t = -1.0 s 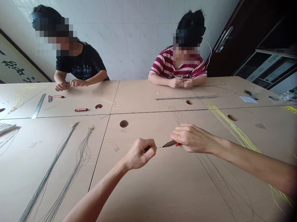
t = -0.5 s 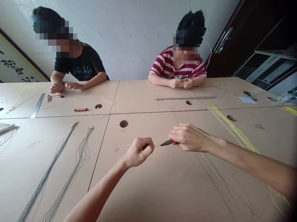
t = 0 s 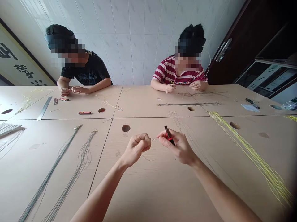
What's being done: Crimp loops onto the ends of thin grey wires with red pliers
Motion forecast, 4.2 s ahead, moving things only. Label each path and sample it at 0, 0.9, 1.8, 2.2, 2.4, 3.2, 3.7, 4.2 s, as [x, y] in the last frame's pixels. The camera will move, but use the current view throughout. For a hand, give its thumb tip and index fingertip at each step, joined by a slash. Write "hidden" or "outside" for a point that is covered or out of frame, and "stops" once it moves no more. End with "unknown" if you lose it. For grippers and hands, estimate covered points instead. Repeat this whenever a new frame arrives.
red-handled pliers: [170, 137] [174, 138] [172, 140] [170, 143] [170, 147] [173, 148] [177, 147] [179, 146]
thin grey wire: [154, 140] [157, 135] [154, 139] [155, 138] [156, 136] [158, 137] [156, 134] [155, 140]
left hand: [147, 142]/[143, 148] [153, 139]/[152, 147] [150, 134]/[148, 143] [150, 134]/[148, 143] [150, 136]/[149, 144] [154, 140]/[153, 147] [146, 128]/[147, 132] [129, 126]/[126, 124]
right hand: [160, 139]/[160, 141] [161, 135]/[161, 141] [158, 137]/[160, 146] [159, 141]/[160, 146] [164, 140]/[160, 142] [165, 141]/[161, 142] [167, 140]/[164, 143] [168, 138]/[165, 139]

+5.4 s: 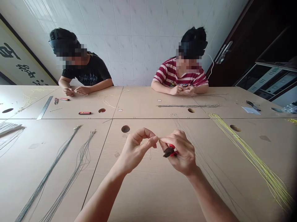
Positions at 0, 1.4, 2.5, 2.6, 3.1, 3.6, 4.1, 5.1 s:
red-handled pliers: [170, 151] [175, 142] [175, 148] [175, 148] [170, 152] [165, 154] [172, 149] [174, 147]
thin grey wire: [158, 138] [159, 141] [159, 140] [159, 141] [158, 141] [157, 141] [157, 146] [158, 144]
left hand: [158, 136]/[154, 144] [157, 140]/[158, 143] [154, 139]/[158, 142] [153, 140]/[159, 142] [154, 142]/[155, 147] [154, 140]/[152, 146] [155, 143]/[150, 149] [154, 143]/[156, 146]
right hand: [164, 141]/[160, 145] [162, 141]/[162, 149] [166, 145]/[163, 147] [166, 145]/[162, 148] [171, 145]/[161, 147] [166, 144]/[159, 147] [161, 149]/[165, 155] [162, 145]/[165, 151]

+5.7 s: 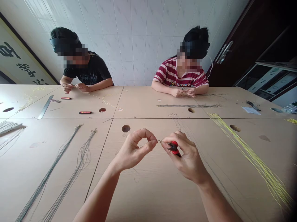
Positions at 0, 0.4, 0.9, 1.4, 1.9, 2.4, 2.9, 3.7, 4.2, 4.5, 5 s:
red-handled pliers: [174, 148] [173, 149] [174, 149] [176, 151] [170, 154] [164, 156] [162, 155] [170, 152] [168, 150] [168, 148] [170, 143]
thin grey wire: [159, 141] [158, 141] [159, 142] [159, 142] [158, 144] [156, 144] [156, 144] [157, 148] [157, 145] [156, 144] [156, 143]
left hand: [156, 140]/[153, 146] [154, 138]/[153, 144] [155, 142]/[152, 148] [151, 139]/[157, 139] [153, 142]/[153, 148] [151, 143]/[154, 147] [151, 142]/[152, 147] [155, 143]/[151, 148] [152, 142]/[153, 145] [153, 143]/[154, 145] [155, 139]/[154, 143]
right hand: [166, 144]/[164, 149] [167, 146]/[164, 151] [168, 145]/[166, 151] [171, 148]/[165, 152] [169, 145]/[162, 149] [167, 144]/[159, 149] [165, 144]/[157, 148] [164, 151]/[164, 155] [164, 149]/[163, 152] [162, 146]/[162, 152] [159, 142]/[165, 150]

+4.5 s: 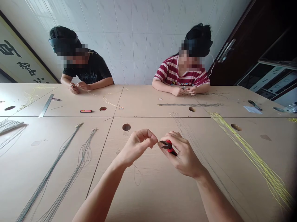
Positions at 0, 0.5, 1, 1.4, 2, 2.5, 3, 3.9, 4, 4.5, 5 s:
red-handled pliers: [168, 147] [170, 142] [170, 142] [176, 141] [175, 142] [175, 142] [171, 143] [169, 145] [169, 144] [169, 143] [173, 140]
right hand: [162, 145]/[163, 150] [160, 141]/[166, 149] [160, 140]/[166, 149] [162, 138]/[165, 146] [162, 139]/[165, 147] [162, 139]/[165, 147] [159, 143]/[166, 151] [158, 145]/[163, 150] [158, 145]/[163, 149] [161, 142]/[167, 151] [161, 139]/[163, 146]

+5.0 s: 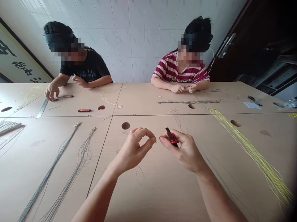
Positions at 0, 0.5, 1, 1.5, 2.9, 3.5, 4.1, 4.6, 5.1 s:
red-handled pliers: [172, 138] [171, 137] [171, 140] [173, 144] [174, 146] [175, 147] stops
left hand: [154, 139]/[154, 143] [156, 140]/[157, 144] [157, 137]/[159, 137] [156, 138]/[156, 144] [154, 139]/[154, 146] [156, 138]/[156, 145] [159, 140]/[161, 145] stops
right hand: [160, 138]/[163, 144] [160, 136]/[164, 144] [159, 140]/[164, 146] [164, 141]/[163, 144] [163, 145]/[164, 149] [164, 145]/[166, 151] stops

